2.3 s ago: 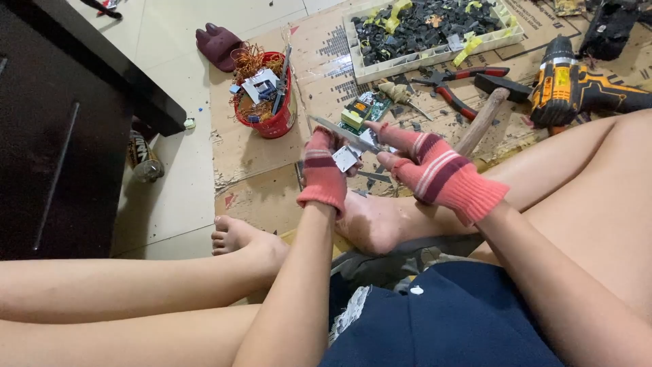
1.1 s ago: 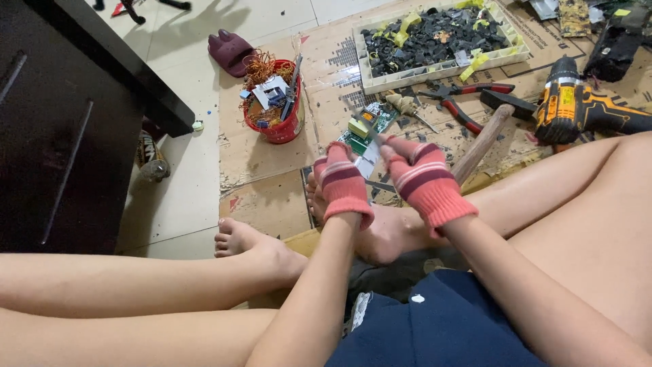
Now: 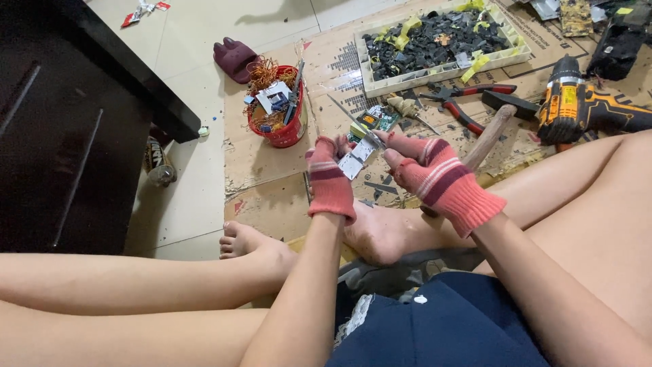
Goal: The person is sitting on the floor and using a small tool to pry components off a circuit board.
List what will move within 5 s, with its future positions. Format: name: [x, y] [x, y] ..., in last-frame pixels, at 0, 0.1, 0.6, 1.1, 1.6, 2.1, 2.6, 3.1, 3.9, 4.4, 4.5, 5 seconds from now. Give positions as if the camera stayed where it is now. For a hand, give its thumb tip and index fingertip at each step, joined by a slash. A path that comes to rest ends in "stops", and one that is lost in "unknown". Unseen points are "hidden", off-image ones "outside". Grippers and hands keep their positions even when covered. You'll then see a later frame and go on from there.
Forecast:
knife with yellow handle: [377, 144] [380, 144] [397, 134] [379, 151] [378, 147] [382, 144] [384, 139] [386, 136] [381, 147] [381, 147] [383, 145] [385, 141]
left hand: [328, 136]/[341, 136] [329, 133]/[343, 135] [336, 126]/[350, 146] [339, 127]/[351, 146] [349, 140]/[355, 156] [352, 143]/[352, 157] [352, 148]/[351, 162] [334, 139]/[353, 160] [330, 144]/[347, 157] [330, 146]/[344, 154] [349, 152]/[340, 165] [351, 149]/[347, 165]
right hand: [386, 157]/[379, 138] [386, 154]/[381, 137] [394, 138]/[388, 125] [387, 159]/[381, 145] [385, 155]/[380, 142] [384, 149]/[377, 135] [387, 143]/[386, 135] [393, 141]/[387, 131] [384, 149]/[381, 137] [384, 151]/[381, 137] [388, 148]/[386, 139] [388, 143]/[383, 137]

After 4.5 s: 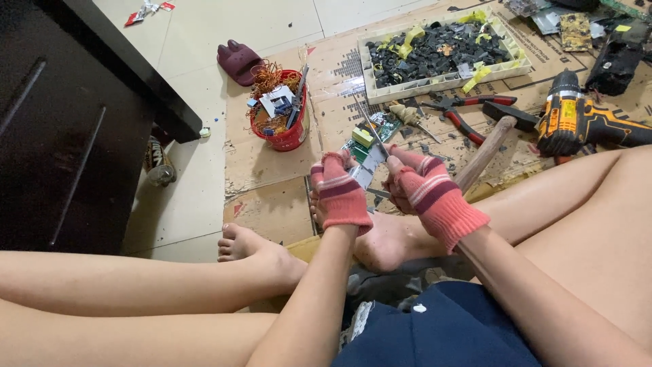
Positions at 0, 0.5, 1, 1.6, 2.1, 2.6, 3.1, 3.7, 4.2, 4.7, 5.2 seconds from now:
knife with yellow handle: [386, 154] [388, 150] [414, 152] [390, 153] [383, 152] [382, 155] [367, 166] [369, 158] [374, 151] [374, 159] [360, 170]
left hand: [352, 160]/[342, 172] [353, 157]/[349, 172] [340, 151]/[351, 155] [347, 141]/[352, 151] [342, 154]/[349, 153] [349, 149]/[352, 159] [344, 153]/[348, 159] [342, 150]/[346, 155] [337, 149]/[342, 154] [330, 154]/[336, 158] [321, 155]/[328, 159]
right hand: [391, 157]/[389, 148] [392, 152]/[386, 146] [415, 146]/[400, 151] [392, 155]/[383, 147] [391, 153]/[389, 140] [379, 165]/[373, 137] [377, 167]/[374, 147] [377, 164]/[376, 142] [381, 158]/[377, 141] [379, 165]/[376, 143] [371, 178]/[366, 148]

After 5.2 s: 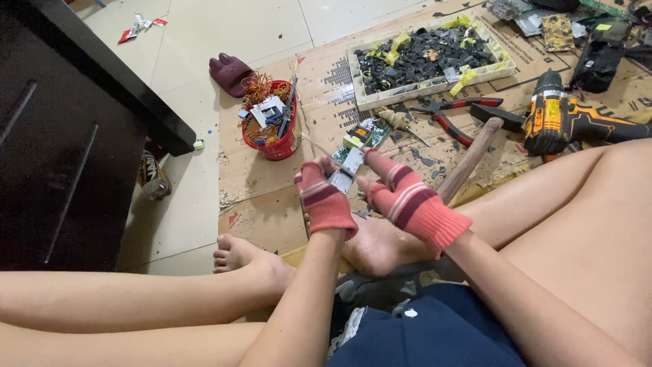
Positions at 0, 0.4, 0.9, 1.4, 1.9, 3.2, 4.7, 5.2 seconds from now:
knife with yellow handle: [351, 176] [353, 173] [358, 170] [354, 172] [349, 172] [351, 170] [354, 172] [351, 163]
silver metal heat sink: [347, 170] [348, 166] [351, 165] [349, 169] [346, 162] [345, 162] [349, 160] [341, 156]
left hand: [313, 163]/[320, 166] [331, 157]/[340, 160] [321, 159]/[331, 160] [311, 166]/[321, 165] [321, 159]/[339, 151] [319, 151]/[336, 155] [322, 143]/[326, 151] [316, 146]/[324, 152]
right hand: [362, 184]/[356, 154] [357, 179]/[361, 148] [366, 173]/[360, 147] [362, 174]/[360, 146] [358, 180]/[360, 134] [361, 181]/[360, 141] [365, 179]/[360, 146] [364, 172]/[353, 141]

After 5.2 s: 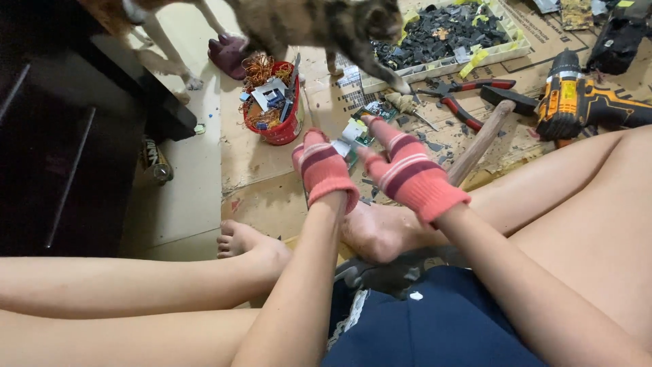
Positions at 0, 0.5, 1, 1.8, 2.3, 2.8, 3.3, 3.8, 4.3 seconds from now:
knife with yellow handle: [357, 146] [372, 156] [380, 160] [390, 130] [396, 143] [349, 150] [345, 155] [379, 147] [383, 125]
silver metal heat sink: [346, 139] [339, 138] [331, 144] [335, 148] [330, 139] [334, 145] stops
left hand: [320, 128]/[328, 134] [308, 136]/[319, 134] [305, 130]/[321, 135] [298, 131]/[313, 139] [281, 134]/[296, 139] [299, 132]/[315, 141] [306, 133]/[322, 143] [296, 132]/[310, 148] [311, 128]/[327, 133]
right hand: [370, 156]/[359, 123] [382, 182]/[363, 169] [399, 191]/[398, 177] [393, 167]/[397, 137] [386, 160]/[393, 149] [375, 189]/[371, 175] [363, 187]/[366, 179] [366, 159]/[380, 160] [378, 144]/[378, 133]

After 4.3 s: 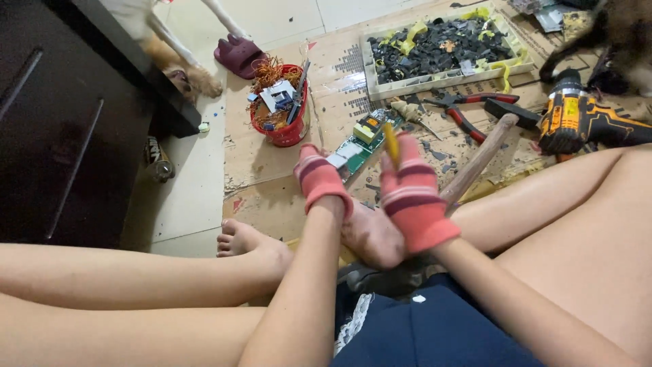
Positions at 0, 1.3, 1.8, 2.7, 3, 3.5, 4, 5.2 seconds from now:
knife with yellow handle: [389, 136] [368, 150] [379, 155] [371, 151] [369, 147] [379, 145] [386, 137] [360, 160]
silver metal heat sink: [341, 157] [357, 153] [343, 152] [350, 157] [349, 155] [353, 149] stops
left hand: [316, 136]/[332, 142] [334, 138]/[334, 137] [306, 135]/[311, 145] [313, 143]/[325, 147] [313, 141]/[325, 144] [316, 139]/[326, 142] [325, 133]/[339, 137] [325, 165]/[340, 169]
right hand: [384, 154]/[384, 143] [375, 165]/[376, 142] [389, 157]/[384, 170] [370, 161]/[379, 170] [372, 159]/[380, 171] [386, 150]/[391, 168] [386, 143]/[396, 161] [365, 166]/[378, 177]

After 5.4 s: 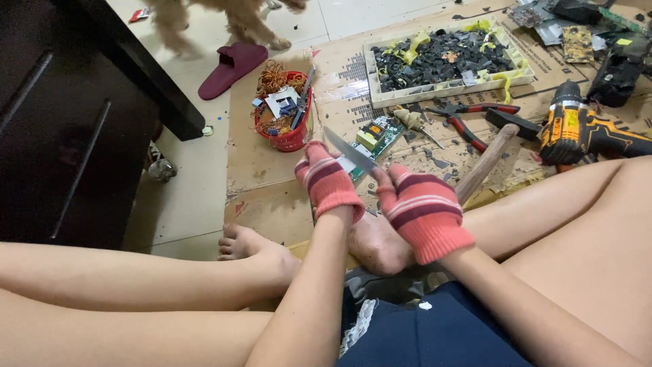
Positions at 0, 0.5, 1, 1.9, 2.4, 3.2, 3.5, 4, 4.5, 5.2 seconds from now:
knife with yellow handle: [370, 166] [369, 175] [368, 181] [409, 158] [451, 150] [405, 154] [397, 160] [400, 160] [384, 167] [386, 169]
silver metal heat sink: [350, 160] [347, 170] [356, 170] [379, 172] [408, 163] [399, 159] [400, 158] [401, 160] [389, 168] [395, 167]
left hand: [323, 179]/[338, 184] [320, 190]/[337, 196] [320, 193]/[339, 201] [346, 155]/[368, 166] [368, 133]/[392, 153] [400, 140]/[380, 150] [398, 144]/[381, 154] [367, 183]/[360, 187] [358, 196]/[354, 198] [394, 172]/[391, 175]
right hand: [375, 175]/[386, 190] [377, 181]/[390, 200] [381, 183]/[383, 207] [390, 178]/[401, 177] [430, 163]/[432, 150] [406, 161]/[402, 142] [407, 168]/[405, 146] [409, 171]/[403, 155] [407, 179]/[397, 156] [404, 180]/[393, 164]

